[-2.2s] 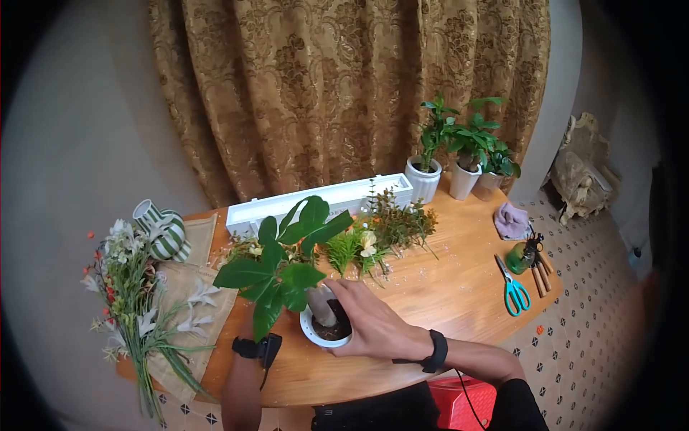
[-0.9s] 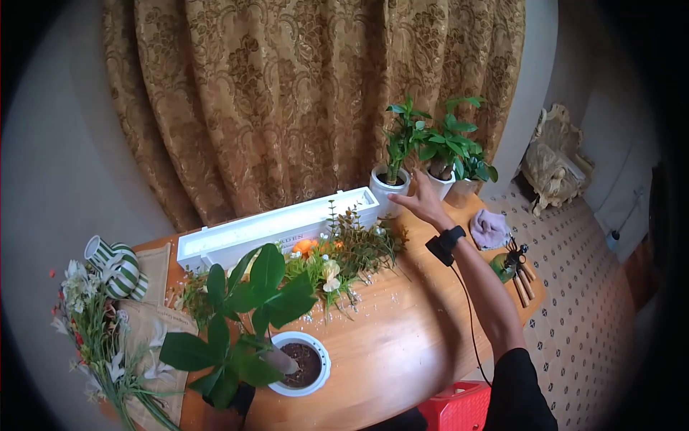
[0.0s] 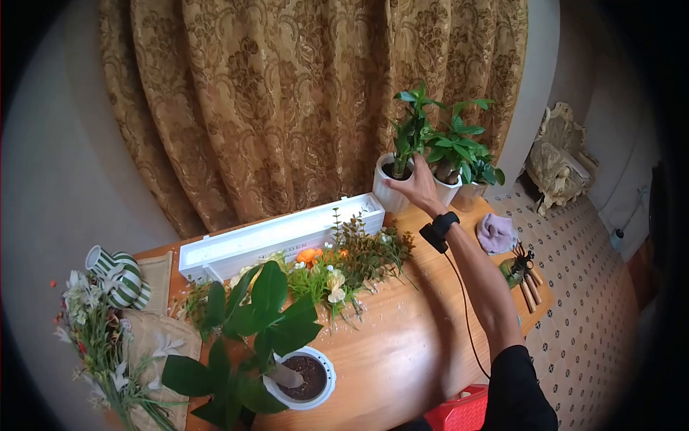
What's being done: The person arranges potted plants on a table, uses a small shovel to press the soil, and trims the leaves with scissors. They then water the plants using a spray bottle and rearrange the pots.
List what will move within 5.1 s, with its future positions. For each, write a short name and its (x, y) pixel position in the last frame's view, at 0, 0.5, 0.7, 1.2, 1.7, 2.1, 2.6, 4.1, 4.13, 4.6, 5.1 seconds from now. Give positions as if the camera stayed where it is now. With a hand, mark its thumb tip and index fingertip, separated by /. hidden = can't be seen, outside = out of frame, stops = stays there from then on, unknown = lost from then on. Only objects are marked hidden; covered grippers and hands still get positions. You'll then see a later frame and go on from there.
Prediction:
glossy dracaena in ribbed white pot: (397, 171) (443, 193) (427, 309) (381, 365) (381, 360) (372, 353) (369, 353) (361, 355) stops
left hand: (267, 328)/(257, 327) (267, 348)/(258, 346) (256, 347)/(258, 348) (261, 350)/(260, 343) (256, 346)/(260, 338) (253, 347)/(261, 339) (245, 354)/(260, 347) (269, 373)/(278, 366) (268, 374)/(276, 367) (258, 396)/(246, 380) (251, 423)/(220, 403)
right hand: (386, 182)/(414, 151) (425, 219)/(444, 149) (414, 335)/(427, 262) (369, 391)/(386, 330) (382, 392)/(394, 326) (366, 388)/(392, 323) (377, 390)/(389, 315) (454, 216)/(468, 195) (452, 210)/(467, 191) (433, 188)/(455, 167) (432, 184)/(451, 165)

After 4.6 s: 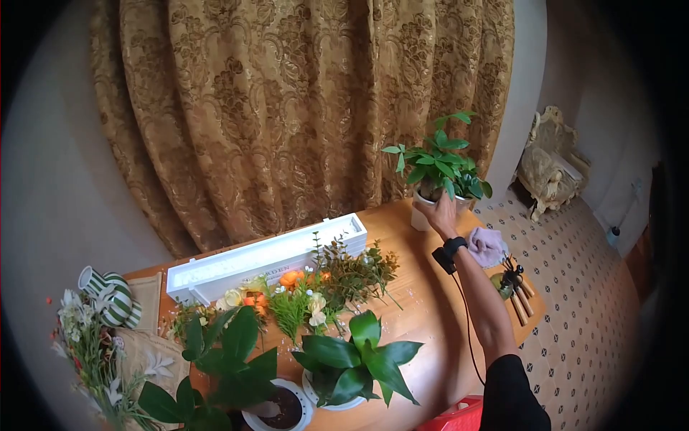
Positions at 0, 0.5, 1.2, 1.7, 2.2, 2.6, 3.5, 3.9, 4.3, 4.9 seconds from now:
thick-trunk money tree in round white pot: (265, 407) (265, 407) (265, 407) (265, 407) (265, 407) (265, 407) (265, 407) (265, 407) (241, 409) (182, 418)
glossy dracaena in ribbed white pot: (340, 379) (340, 379) (340, 379) (340, 379) (340, 379) (340, 379) (340, 379) (338, 381) (323, 387) (268, 399)
leafy money tree in angular white pot: (430, 195) (428, 193) (448, 221) (435, 320) (432, 326) (433, 328) (429, 323) stops
left hand: (245, 414)/(234, 398) outside/(210, 420) (245, 367)/(243, 358) (242, 367)/(253, 361) (246, 369)/(256, 361) (246, 371)/(258, 363) (239, 382)/(258, 370) outside/(255, 386) outside/(223, 385) outside/(166, 397)
right hand: (417, 206)/(439, 183) (416, 202)/(435, 181) (431, 239)/(449, 212) (418, 335)/(440, 303) (407, 349)/(432, 316) (415, 355)/(451, 314) (380, 418)/(399, 368) (348, 420)/(362, 352) (334, 423)/(341, 359) outside/(283, 375)

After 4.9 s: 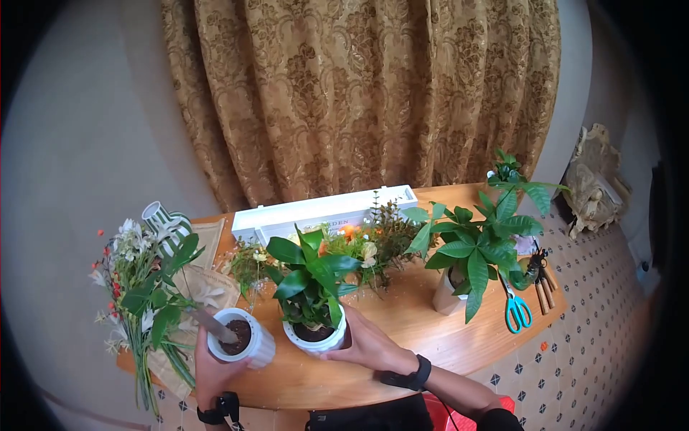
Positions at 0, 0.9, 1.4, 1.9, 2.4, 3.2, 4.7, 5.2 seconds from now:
leafy money tree in angular white pot: (461, 278) (461, 278) (463, 278) (440, 292) (409, 300) stops
left hand: (252, 362)/(213, 313) (219, 360)/(182, 342) (333, 377)/(280, 329) (326, 357)/(276, 315) (327, 351)/(291, 316) (327, 354)/(292, 308) unknown
right hand: (324, 358)/(333, 299) (473, 320)/(488, 301) (452, 307)/(473, 263) (431, 323)/(442, 283) (395, 328)/(425, 277) (450, 301)/(473, 257) (491, 181)/(510, 176) (491, 180)/(510, 170)

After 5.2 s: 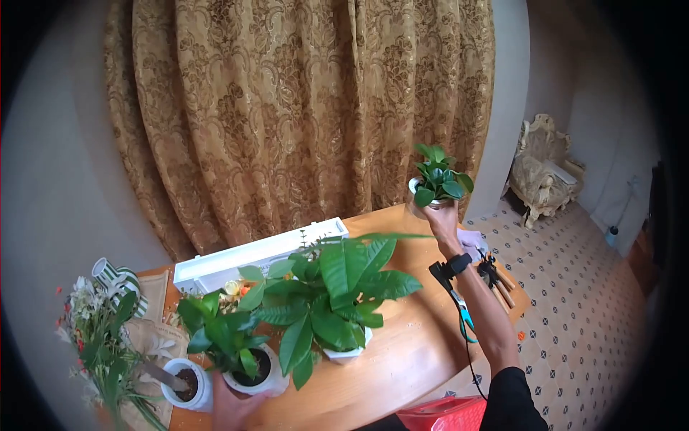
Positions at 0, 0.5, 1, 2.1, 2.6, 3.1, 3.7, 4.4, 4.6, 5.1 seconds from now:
glossy dracaena in ribbed white pot: (249, 363) (250, 368) (251, 367) (253, 368) (253, 368) (260, 374) (257, 371) (253, 373) (251, 369) (248, 369)
small round-leaved potted plant: (434, 190) (428, 304) stops
small shovel with wooden handle: (503, 290) (503, 290) (503, 290) (503, 290) (503, 290) (503, 290) (500, 288) (546, 292) (540, 319) (352, 403)
left hand: (272, 396)/(234, 356) (271, 395)/(237, 360) (271, 396)/(239, 360) (271, 398)/(250, 359) (266, 397)/(247, 359) (279, 388)/(253, 346) (288, 365)/(269, 328) (279, 381)/(260, 344) (264, 396)/(242, 361) (269, 396)/(256, 366)
right hand: (419, 201)/(439, 185) (410, 323)/(426, 295) (413, 331)/(427, 304) (433, 341)/(440, 332) (438, 340)/(443, 334) (473, 336)/(472, 331) (502, 298)/(509, 296) (564, 295)/(563, 289) (567, 309)/(564, 302) (384, 408)/(386, 389)

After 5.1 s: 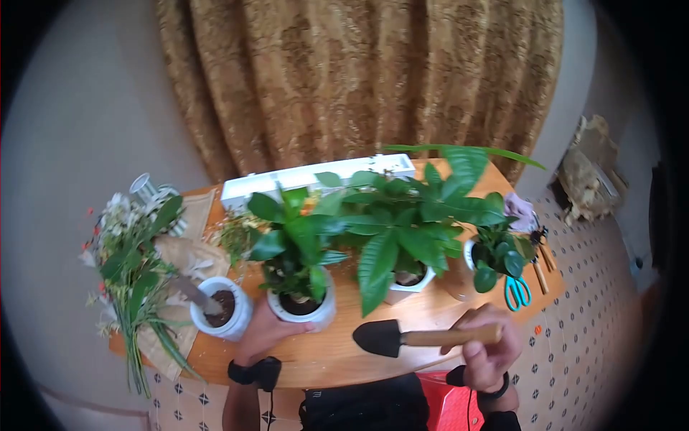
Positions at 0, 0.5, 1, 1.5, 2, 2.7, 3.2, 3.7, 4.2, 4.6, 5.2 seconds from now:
glossy dracaena in ribbed white pot: (299, 293) (297, 269) stops
small shovel with wooden handle: (422, 338) (275, 344) (205, 294) (207, 294) (209, 290) stops
left hand: (315, 327)/(307, 291) (287, 359)/(245, 306) (146, 282)/(152, 269) (173, 262)/(195, 252) (182, 272)/(206, 263) (186, 282)/(215, 274) (182, 277)/(213, 272) (174, 279)/(213, 273) (200, 279)/(216, 276) (189, 275)/(216, 275) (184, 275)/(215, 274)
right hand: (460, 346)/(463, 324) (278, 378)/(291, 345) (188, 298)/(194, 286) (180, 299)/(192, 289) (188, 292)/(198, 279) (188, 294)/(197, 276) (188, 292)/(197, 275) (187, 291)/(195, 273) (187, 288)/(197, 272) (187, 288)/(196, 272) (187, 291)/(199, 278)

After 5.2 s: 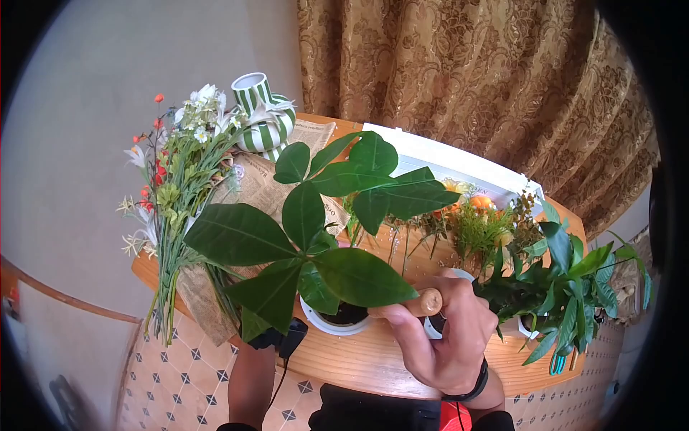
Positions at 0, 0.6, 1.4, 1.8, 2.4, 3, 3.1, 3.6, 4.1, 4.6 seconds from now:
right hand: (374, 309)/(414, 298) (379, 303)/(416, 294) (375, 309)/(414, 298) (379, 307)/(416, 296) (374, 303)/(408, 291) (376, 313)/(402, 285) (374, 310)/(398, 286) (378, 305)/(401, 281) (386, 304)/(409, 283) (391, 296)/(400, 276)

